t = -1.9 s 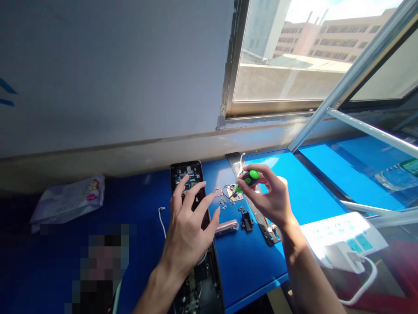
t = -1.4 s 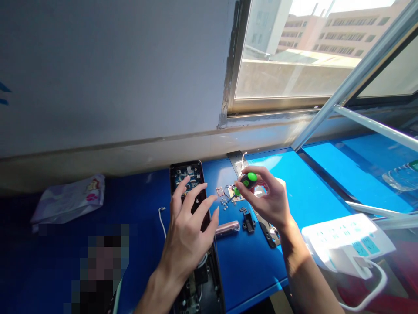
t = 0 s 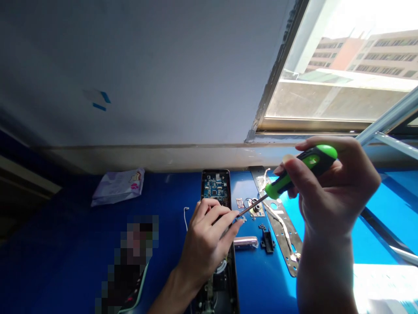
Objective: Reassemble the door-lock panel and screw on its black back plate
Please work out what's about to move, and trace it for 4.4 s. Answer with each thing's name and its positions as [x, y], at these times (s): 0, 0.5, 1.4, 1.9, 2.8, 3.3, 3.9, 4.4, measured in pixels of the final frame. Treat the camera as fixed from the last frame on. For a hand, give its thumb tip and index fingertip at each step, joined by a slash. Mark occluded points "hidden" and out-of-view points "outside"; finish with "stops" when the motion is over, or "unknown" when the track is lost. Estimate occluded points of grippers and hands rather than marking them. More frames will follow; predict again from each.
green and black screwdriver: [287, 181] [290, 178] [246, 151] [243, 152] [240, 154] [241, 158] [242, 161] [235, 155]
left hand: [240, 218]/[242, 214] [236, 216]/[241, 212] [219, 194]/[217, 179] [213, 197]/[213, 183] [213, 197]/[212, 187] stops
right hand: [278, 162]/[297, 153] [282, 158]/[302, 150] [240, 157]/[254, 122] [232, 159]/[245, 124] [250, 151]/[246, 127] [256, 153]/[247, 129] [250, 155]/[242, 135] [248, 155]/[238, 128]

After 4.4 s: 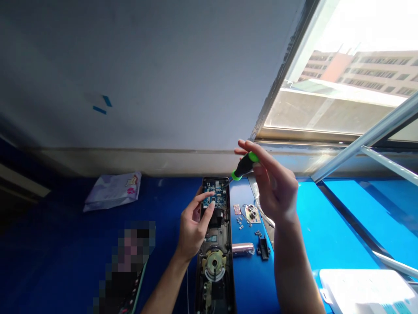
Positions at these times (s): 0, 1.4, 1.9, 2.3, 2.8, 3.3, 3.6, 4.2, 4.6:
green and black screwdriver: [241, 169] [253, 171] [268, 172] [269, 207] [260, 209] [262, 209] [270, 208] [293, 201] [300, 198]
left hand: [214, 204]/[213, 196] [214, 201]/[213, 193] [218, 202]/[212, 186] [241, 222]/[244, 214] [243, 224]/[245, 218] [242, 223]/[246, 219] [243, 227]/[249, 217] [246, 224]/[248, 223] [244, 223]/[250, 221]
right hand: [252, 169]/[245, 145] [247, 168]/[247, 153] [266, 172]/[266, 152] [263, 207]/[263, 197] [255, 207]/[256, 198] [258, 208]/[258, 200] [266, 205]/[268, 194] [294, 193]/[307, 177] [305, 184]/[320, 173]

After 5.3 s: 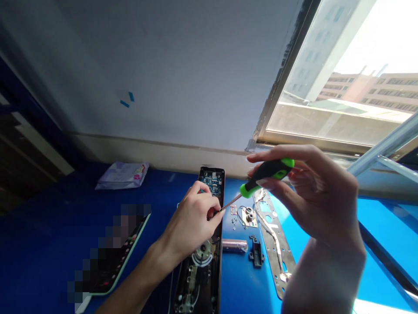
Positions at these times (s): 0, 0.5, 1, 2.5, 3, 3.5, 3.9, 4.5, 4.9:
green and black screwdriver: [256, 182] [229, 167] [205, 161] [200, 166] [197, 165] [199, 163] [199, 164] [197, 171] [203, 170]
left hand: [222, 210]/[218, 219] [209, 202]/[209, 208] [201, 199]/[201, 184] [203, 202]/[200, 185] stops
right hand: [260, 182]/[263, 160] [229, 179]/[241, 131] [208, 171]/[204, 134] [198, 161]/[194, 144] [198, 159]/[188, 142] [207, 157]/[191, 136] [211, 156]/[194, 136] [191, 163]/[190, 151] [198, 162]/[199, 147]

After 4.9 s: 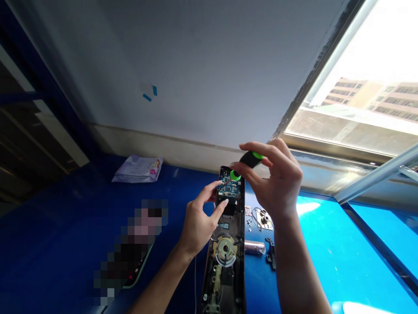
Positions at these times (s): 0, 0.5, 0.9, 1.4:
green and black screwdriver: [242, 168] [240, 166] [235, 166] [286, 159]
left hand: [226, 201]/[222, 184] [226, 200]/[222, 183] [227, 200]/[220, 181] [224, 197]/[216, 177]
right hand: [236, 160]/[238, 146] [238, 159]/[235, 143] [228, 164]/[226, 146] [292, 149]/[309, 139]

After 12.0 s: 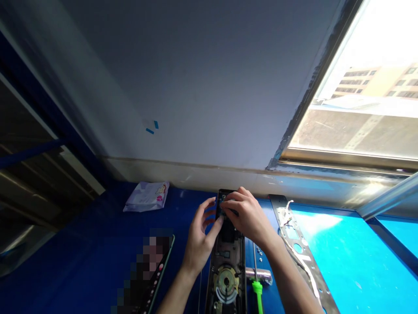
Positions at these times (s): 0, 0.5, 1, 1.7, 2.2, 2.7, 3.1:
left hand: [220, 216]/[214, 201] [217, 216]/[216, 204] [222, 218]/[216, 205] [224, 217]/[220, 207] [226, 216]/[224, 212] stops

